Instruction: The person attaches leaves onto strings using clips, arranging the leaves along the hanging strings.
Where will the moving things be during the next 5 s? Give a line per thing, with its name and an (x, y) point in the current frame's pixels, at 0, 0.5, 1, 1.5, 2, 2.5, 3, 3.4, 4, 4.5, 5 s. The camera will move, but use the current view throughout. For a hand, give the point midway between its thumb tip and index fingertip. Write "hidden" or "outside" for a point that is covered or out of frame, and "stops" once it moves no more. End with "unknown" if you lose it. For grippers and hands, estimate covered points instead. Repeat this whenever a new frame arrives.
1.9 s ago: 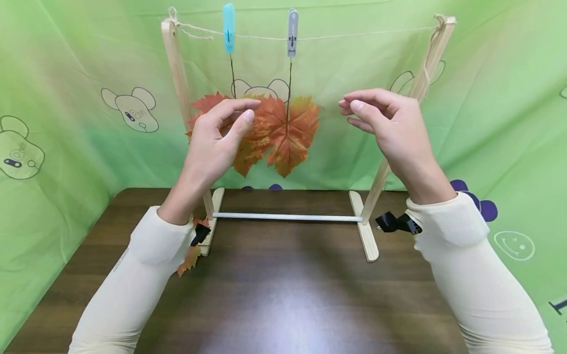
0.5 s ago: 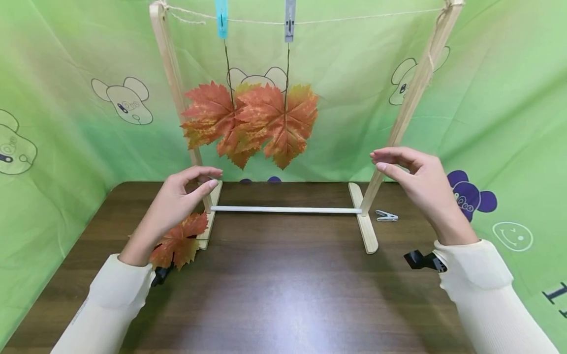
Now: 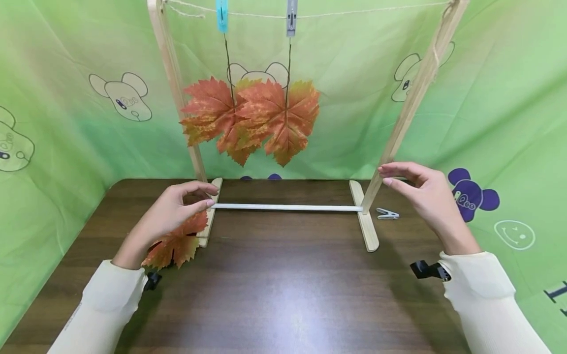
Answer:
orange artificial maple leaf: (175, 242) (175, 242) (175, 242) (175, 242) (175, 242) (175, 242) (175, 242) (179, 227) (180, 226) (181, 229) (181, 234)
left hand: (231, 196) (232, 214) (231, 227) (234, 234) (234, 237) stops
right hand: (397, 174) (403, 183) (405, 193) (400, 201) (397, 206) (393, 209) (393, 210) (393, 212) (394, 212) (396, 209) (397, 206)

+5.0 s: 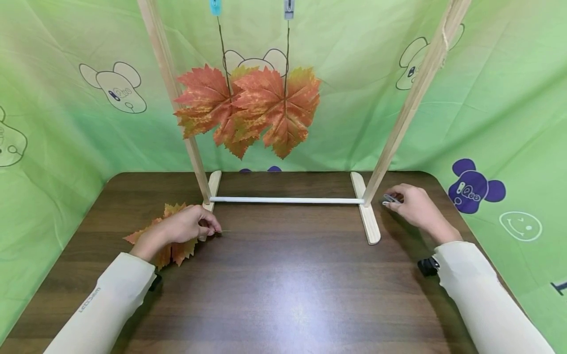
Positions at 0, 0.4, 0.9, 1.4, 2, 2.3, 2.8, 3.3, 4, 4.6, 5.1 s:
orange artificial maple leaf: (167, 238) (170, 245) (178, 252) (187, 256) (202, 251) (208, 248) (221, 241) (244, 234) (280, 217) (306, 198) (328, 178)
gray plastic clothespin: (391, 200) (394, 199) (394, 195) (390, 190) (383, 177) (378, 171) (368, 162) (362, 149) (362, 128) (366, 111) (377, 84)
left hand: (230, 234) (235, 232) (241, 230) (249, 226) (267, 218) (274, 214) (288, 198) (305, 185) (329, 161) (347, 135) (363, 111)
right hand: (400, 199) (401, 198) (402, 194) (398, 189) (391, 177) (387, 170) (378, 163) (373, 150) (375, 130) (379, 109) (389, 80)

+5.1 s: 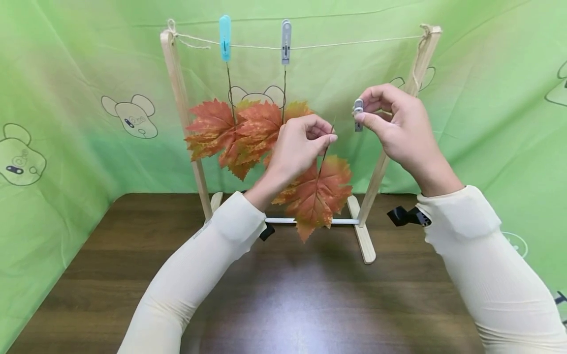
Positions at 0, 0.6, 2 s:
orange artificial maple leaf: (316, 192) (330, 176) (346, 151)
gray plastic clothespin: (359, 115) (361, 92) (366, 31)
left hand: (350, 136) (361, 116) (372, 88)
right hand: (370, 111) (374, 84) (384, 18)

